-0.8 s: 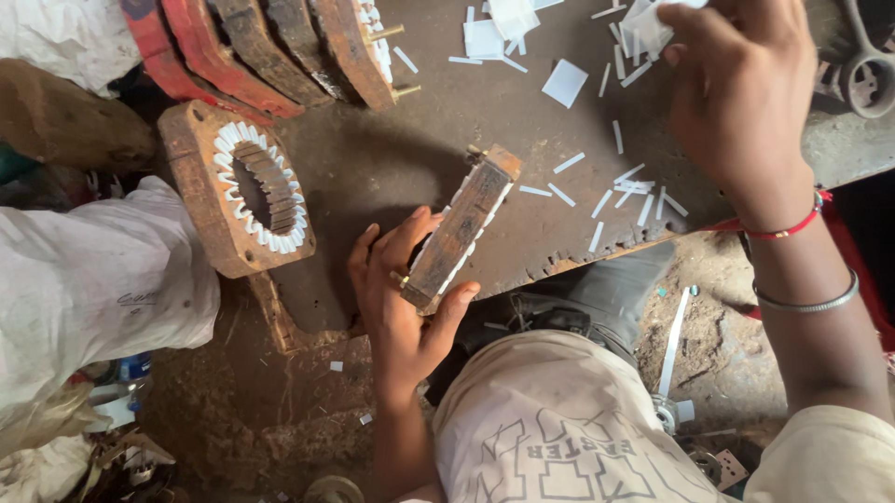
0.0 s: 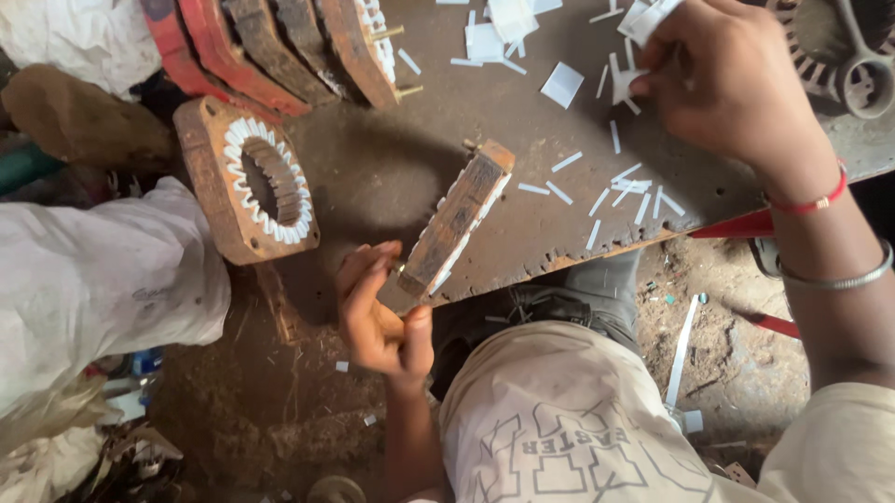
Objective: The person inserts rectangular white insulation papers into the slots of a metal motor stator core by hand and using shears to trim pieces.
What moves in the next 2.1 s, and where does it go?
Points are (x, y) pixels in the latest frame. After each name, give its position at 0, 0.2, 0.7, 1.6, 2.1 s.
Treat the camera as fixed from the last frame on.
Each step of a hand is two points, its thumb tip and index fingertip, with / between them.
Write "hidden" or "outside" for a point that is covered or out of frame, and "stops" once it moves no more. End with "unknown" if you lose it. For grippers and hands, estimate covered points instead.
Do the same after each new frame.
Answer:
rusty stator core with bolts: (456, 221) (456, 221) (456, 221) (456, 221) (455, 192)
white insulation paper piece: (625, 84) (576, 229) (534, 310) hidden hidden
left hand: (420, 311)/(383, 273) (463, 330)/(448, 311) (520, 316)/(521, 301) (435, 307)/(390, 200) (475, 290)/(416, 187)
right hand: (641, 94)/(651, 73) (616, 225)/(614, 234) (556, 310)/(549, 298) (502, 234)/(499, 227) (512, 215)/(524, 212)

